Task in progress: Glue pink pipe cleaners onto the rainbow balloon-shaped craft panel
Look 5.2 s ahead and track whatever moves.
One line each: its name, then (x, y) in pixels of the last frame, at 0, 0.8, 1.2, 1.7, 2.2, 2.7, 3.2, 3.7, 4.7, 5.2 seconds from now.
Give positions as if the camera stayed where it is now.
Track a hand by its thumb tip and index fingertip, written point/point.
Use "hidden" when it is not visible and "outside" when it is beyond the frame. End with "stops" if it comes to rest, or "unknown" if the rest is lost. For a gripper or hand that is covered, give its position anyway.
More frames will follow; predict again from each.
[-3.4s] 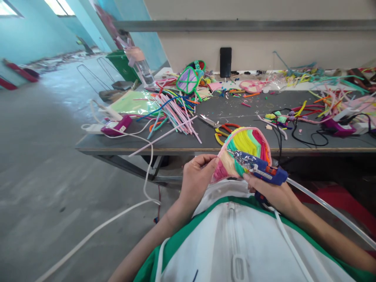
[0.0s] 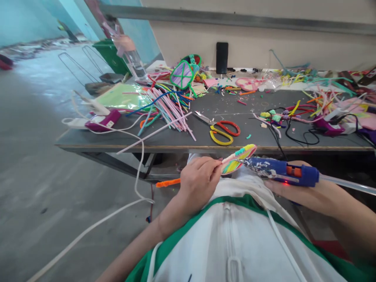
rainbow balloon-shaped craft panel: (235, 160) (238, 161) (239, 161) (240, 162) (240, 162) (240, 164) (240, 164) stops
blue hot glue gun: (282, 171) (269, 177) (271, 177) (274, 176) (279, 175) (284, 175) (288, 177) (286, 178) (278, 179) (270, 180)
left hand: (219, 166)/(221, 166) (223, 172)/(225, 169) (223, 172)/(226, 170) (224, 172)/(227, 170) (224, 173)/(227, 171) (225, 175)/(227, 173) stops
right hand: (265, 183)/(276, 188) (260, 187)/(274, 195) (261, 187)/(275, 194) (264, 185)/(280, 194) (268, 186)/(285, 193) (273, 187)/(283, 192) (273, 189)/(285, 194) (273, 189)/(287, 197) (268, 192)/(282, 197) (263, 192)/(278, 199)

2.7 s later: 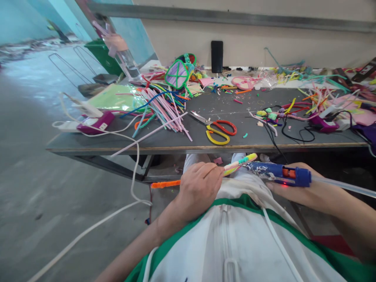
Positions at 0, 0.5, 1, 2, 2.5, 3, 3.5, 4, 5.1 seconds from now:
blue hot glue gun: (280, 173) (284, 175) (282, 176) (274, 177) (266, 179) (274, 178) (290, 179) (282, 178) (287, 174)
right hand: (269, 186)/(280, 190) (270, 188)/(281, 192) (269, 188)/(284, 195) (264, 190)/(278, 195) (260, 191)/(274, 197) (264, 189)/(278, 195) (275, 189)/(293, 197) (272, 190)/(288, 195) (269, 186)/(282, 192)

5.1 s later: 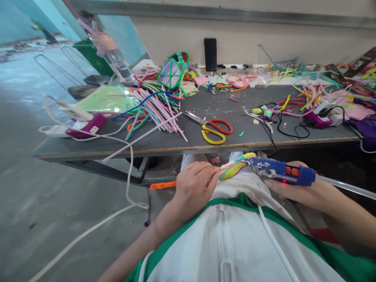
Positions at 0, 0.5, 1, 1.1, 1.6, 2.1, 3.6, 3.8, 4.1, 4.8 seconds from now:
rainbow balloon-shaped craft panel: (234, 167) (234, 167) (226, 147) (229, 146) (232, 149) (228, 143) (204, 129) (210, 122) (220, 115) (234, 122)
blue hot glue gun: (282, 172) (269, 177) (304, 149) (301, 149) (282, 153) (282, 154) (289, 148) (268, 147) (254, 154) (247, 158)
left hand: (218, 172)/(219, 173) (220, 174)/(221, 173) (198, 147)/(197, 148) (199, 148)/(198, 148) (203, 150)/(201, 151) (202, 147)/(201, 148) (193, 138)/(193, 139) (198, 135)/(196, 135) (207, 132)/(204, 132) (215, 143)/(213, 141)
right hand: (264, 184)/(278, 190) (257, 187)/(269, 193) (277, 151)/(277, 155) (274, 151)/(275, 153) (262, 153)/(263, 154) (264, 154)/(263, 155) (260, 146)/(260, 148) (244, 147)/(242, 147) (226, 156)/(230, 148) (226, 159)/(228, 151)

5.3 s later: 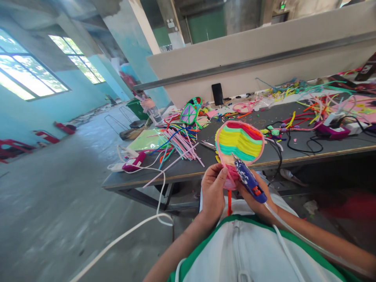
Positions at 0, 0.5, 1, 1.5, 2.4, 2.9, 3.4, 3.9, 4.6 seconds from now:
rainbow balloon-shaped craft panel: (238, 150) (239, 149) (233, 156) (208, 159) (234, 173) (239, 180) (238, 191) (243, 191) (247, 188)
blue hot glue gun: (250, 180) (249, 181) (269, 176) (254, 141) (258, 144) stops
left hand: (226, 168)/(224, 166) (226, 168)/(225, 166) (219, 167)/(218, 167) (199, 171)/(195, 170) (215, 181)/(215, 182) (224, 190)/(226, 192) (228, 189)/(230, 190) (230, 189)/(231, 190) (224, 198)/(225, 192)
right hand: (237, 181)/(238, 178) (238, 183)/(237, 174) (251, 178)/(254, 174) (261, 147)/(257, 139) (270, 146)/(258, 143) (243, 144)/(239, 142) (234, 183)/(234, 185) (236, 183)/(235, 186) (239, 180)/(235, 181)

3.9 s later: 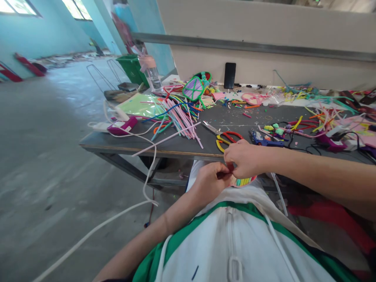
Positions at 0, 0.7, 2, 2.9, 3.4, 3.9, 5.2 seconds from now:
left hand: (229, 176)/(231, 177) (221, 183)/(225, 177) (223, 180)/(225, 178) (217, 177)/(219, 171) (222, 176)/(227, 176) (224, 174)/(226, 174) (223, 173)/(223, 178)
right hand: (238, 171)/(236, 174) (241, 168)/(235, 169) (238, 171)/(233, 171) (238, 170)/(234, 171) (237, 171)/(232, 170) (235, 170)/(231, 168) (231, 172)/(228, 169)

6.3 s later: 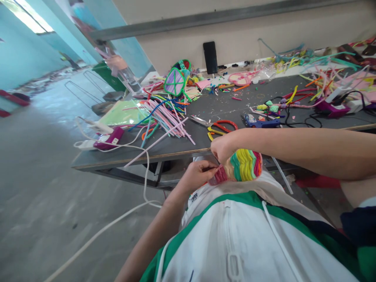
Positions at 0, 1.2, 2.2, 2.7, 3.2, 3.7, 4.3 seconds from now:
rainbow balloon-shaped craft panel: (239, 168) (238, 168) (240, 169) (239, 168) (225, 146) (212, 138) (209, 137)
blue hot glue gun: (258, 122) (258, 122) (258, 122) (258, 122) (258, 122) (260, 121) (262, 115)
left hand: (220, 170)/(221, 170) (219, 173)/(221, 174) (222, 173)/(220, 173) (220, 175)/(222, 175) (200, 160)/(198, 159) (190, 155)/(190, 154) (189, 154)/(190, 154)
right hand: (226, 163)/(224, 161) (226, 163)/(224, 164) (228, 164)/(226, 165) (227, 166)/(225, 165) (244, 111)/(240, 107) (274, 122)/(270, 115) (271, 122)/(267, 109)

